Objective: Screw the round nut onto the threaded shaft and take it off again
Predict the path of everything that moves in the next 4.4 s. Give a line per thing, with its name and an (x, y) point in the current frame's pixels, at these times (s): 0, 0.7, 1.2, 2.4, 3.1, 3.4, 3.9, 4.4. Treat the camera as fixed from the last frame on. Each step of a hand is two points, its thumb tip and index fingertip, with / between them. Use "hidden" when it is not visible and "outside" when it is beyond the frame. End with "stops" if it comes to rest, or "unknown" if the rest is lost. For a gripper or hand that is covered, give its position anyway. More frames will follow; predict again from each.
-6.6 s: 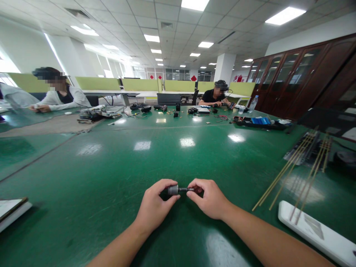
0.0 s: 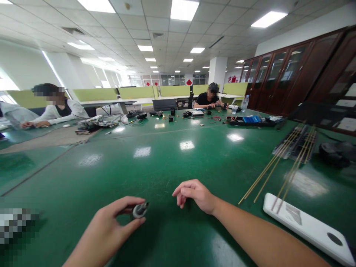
threaded shaft with grey cylindrical body: (139, 211) (168, 197) stops
left hand: (143, 218)/(143, 203) (168, 202)/(168, 193) stops
right hand: (181, 190)/(174, 195) (177, 202)/(174, 190) (175, 202)/(173, 197) (176, 201)/(174, 199) stops

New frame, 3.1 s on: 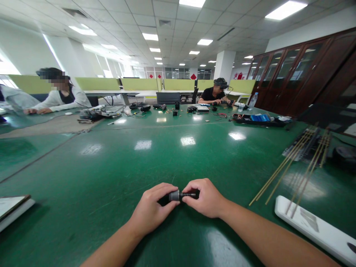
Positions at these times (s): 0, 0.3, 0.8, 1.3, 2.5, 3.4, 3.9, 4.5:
threaded shaft with grey cylindrical body: (176, 196) (176, 195) (176, 195) (175, 194) (175, 191) (173, 189) (172, 187) (171, 185)
small round nut: (181, 195) (181, 195) (181, 194) (182, 193) (185, 190) (186, 188) (186, 186) (187, 184)
left hand: (176, 201)/(179, 191) (176, 201)/(179, 191) (175, 200)/(178, 190) (175, 199)/(178, 189) (174, 196)/(176, 185) (174, 195)/(175, 183) (172, 193)/(174, 182) (170, 191)/(171, 180)
right hand: (186, 198)/(184, 196) (185, 199)/(184, 196) (185, 198)/(184, 195) (186, 197)/(185, 195) (186, 193)/(186, 194) (187, 190)/(186, 193) (187, 189)/(187, 190) (189, 187)/(188, 188)

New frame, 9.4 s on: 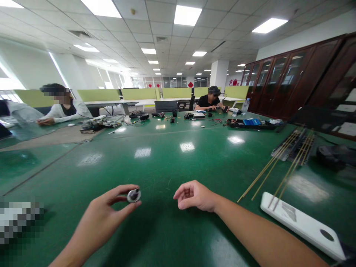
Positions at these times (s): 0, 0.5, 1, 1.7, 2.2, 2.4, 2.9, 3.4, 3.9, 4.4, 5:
threaded shaft with grey cylindrical body: (133, 196) (167, 194) (170, 197) (170, 198) (170, 198) (169, 198) (169, 198) (168, 197) stops
left hand: (139, 203)/(136, 189) (166, 198)/(167, 190) (170, 202)/(172, 192) (170, 203)/(172, 193) (170, 203)/(172, 193) (170, 203)/(172, 193) (170, 203)/(172, 192) (169, 202)/(171, 192) (168, 202)/(170, 192) (168, 201)/(169, 191) (166, 200)/(168, 190)
right hand: (180, 210)/(175, 198) (179, 204)/(175, 186) (177, 201)/(174, 194) (176, 201)/(175, 197) (177, 200)/(175, 197) (177, 200)/(175, 197) (177, 200)/(175, 197) (177, 200)/(175, 197) (178, 199)/(176, 196) stops

